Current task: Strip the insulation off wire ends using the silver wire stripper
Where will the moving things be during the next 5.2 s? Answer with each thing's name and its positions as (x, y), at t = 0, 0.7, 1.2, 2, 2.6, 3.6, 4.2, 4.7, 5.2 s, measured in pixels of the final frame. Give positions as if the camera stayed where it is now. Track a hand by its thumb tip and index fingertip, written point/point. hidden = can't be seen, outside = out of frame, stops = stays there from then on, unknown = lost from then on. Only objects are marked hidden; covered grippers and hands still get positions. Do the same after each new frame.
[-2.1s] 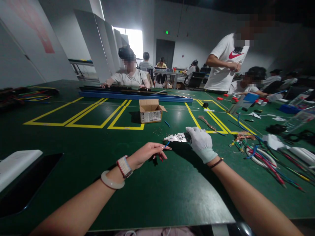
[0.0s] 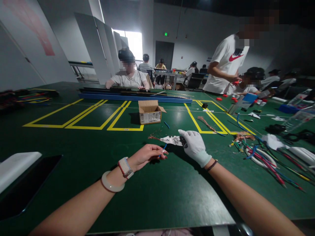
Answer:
silver wire stripper: (177, 140) (177, 142) (177, 141) (176, 141) (178, 143) (180, 141) (180, 142) (179, 145) (176, 150)
short blue wire with exposed copper strands: (165, 146) (166, 146) (166, 147) (165, 148) (166, 149) (166, 147) (164, 147) (165, 150) (170, 161)
right hand: (187, 142)/(180, 131) (184, 143)/(178, 136) (186, 142)/(178, 132) (186, 141)/(179, 132) (184, 144)/(180, 139) (191, 137)/(183, 128) (189, 139)/(182, 131) (189, 141)/(179, 131) (185, 143)/(174, 131)

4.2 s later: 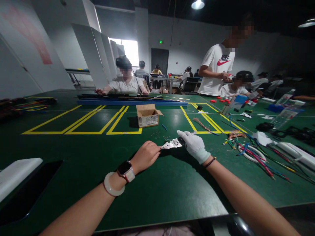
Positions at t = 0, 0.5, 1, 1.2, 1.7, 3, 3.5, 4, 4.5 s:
silver wire stripper: (177, 143) (176, 145) (173, 150) (172, 150) (171, 151) (172, 150) (174, 145) (176, 142) (176, 142)
short blue wire with exposed copper strands: (162, 147) (163, 150) (168, 159) (167, 162) (168, 163) (164, 165) (168, 156) (164, 146) (162, 147)
left hand: (160, 152)/(163, 152) (159, 150)/(164, 149) (161, 152)/(168, 149) (160, 153)/(167, 150) (160, 156)/(169, 150) (161, 154)/(170, 148) (159, 151)/(164, 150) (160, 150)/(161, 150) (163, 153)/(162, 153)
right hand: (185, 139)/(178, 132) (185, 141)/(176, 132) (181, 143)/(171, 132) (179, 144)/(170, 133) (177, 144)/(171, 138) (176, 148)/(172, 143) (182, 143)/(173, 131) (187, 140)/(179, 128) (188, 139)/(180, 128)

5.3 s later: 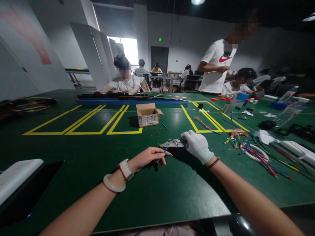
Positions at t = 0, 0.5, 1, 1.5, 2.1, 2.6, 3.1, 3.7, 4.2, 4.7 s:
silver wire stripper: (178, 143) (178, 144) (179, 145) (179, 145) (179, 144) (178, 145) (180, 140) (210, 121) (182, 141) (167, 154)
short blue wire with exposed copper strands: (165, 150) (167, 150) (165, 153) (167, 153) (164, 153) (166, 153) (166, 149) (163, 143) (160, 141) (156, 138)
left hand: (167, 155)/(172, 156) (167, 157)/(171, 158) (166, 156)/(167, 157) (165, 155)/(167, 159) (165, 154)/(164, 160) (168, 159)/(170, 161) (168, 154)/(170, 157) (164, 150)/(167, 149) (163, 146)/(164, 145) (160, 148)/(161, 149)
right hand: (187, 140)/(184, 137) (189, 140)/(179, 130) (186, 139)/(182, 136) (188, 140)/(179, 131) (186, 139)/(180, 134) (186, 140)/(178, 132) (189, 136)/(181, 124) (198, 126)/(196, 119) (181, 155)/(164, 151) (172, 162)/(158, 171)

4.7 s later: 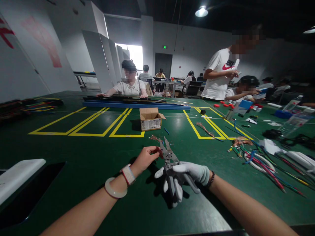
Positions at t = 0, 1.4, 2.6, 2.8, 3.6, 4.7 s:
silver wire stripper: (169, 160) (172, 154) (171, 161) (174, 159) (168, 114) (168, 108)
short blue wire with exposed copper strands: (158, 143) (158, 140) (157, 150) (155, 150) (157, 147) (159, 146)
left hand: (162, 154)/(164, 154) (156, 147)/(159, 145) (152, 145)/(157, 145) (150, 142)/(154, 141) (151, 145)/(154, 145) (154, 148)/(155, 148)
right hand: (174, 168)/(160, 177) (175, 160)/(165, 171) (176, 175)/(165, 179) (179, 171)/(167, 171) (171, 117)/(171, 117) (176, 111)/(170, 103)

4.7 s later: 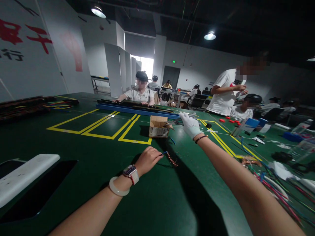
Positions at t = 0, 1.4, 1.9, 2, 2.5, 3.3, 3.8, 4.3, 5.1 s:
silver wire stripper: (178, 119) (194, 148) (185, 152) (185, 152) (183, 154) (186, 163) (185, 169) (181, 172) (190, 151)
short blue wire with exposed copper strands: (168, 155) (161, 144) (168, 150) (169, 151) (170, 151) (174, 149) (171, 153) (166, 153) (164, 152)
left hand: (163, 156)/(164, 157) (161, 147)/(163, 149) (167, 153)/(169, 155) (168, 154)/(170, 157) (172, 156)/(172, 160) (172, 160)/(171, 165) (164, 157)/(169, 159) (159, 151)/(166, 150) (164, 148)/(166, 152)
right hand: (186, 122)/(181, 115) (194, 153)/(192, 144) (195, 157)/(190, 143) (194, 157)/(190, 142) (194, 156)/(188, 147) (185, 171)/(184, 175) (187, 180)/(181, 190) (182, 183)/(176, 194) (189, 158)/(182, 153)

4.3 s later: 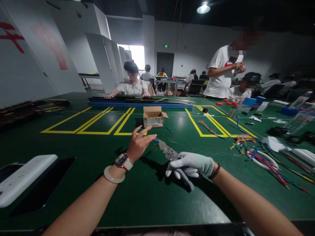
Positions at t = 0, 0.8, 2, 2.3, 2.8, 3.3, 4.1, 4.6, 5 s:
silver wire stripper: (172, 156) (181, 136) (178, 144) (177, 145) (176, 146) stops
short blue wire with exposed copper strands: (157, 141) (156, 140) (162, 157) (161, 158) (159, 159) stops
left hand: (151, 139)/(158, 138) (155, 136)/(158, 140) (160, 151)/(165, 148) (160, 152)/(166, 148) (160, 152)/(165, 151) stops
right hand: (173, 165)/(168, 176) (179, 142)/(173, 139) (186, 144)/(180, 132) (186, 143)/(179, 133) (182, 142)/(179, 135) (182, 143)/(179, 142) (183, 144)/(177, 135) stops

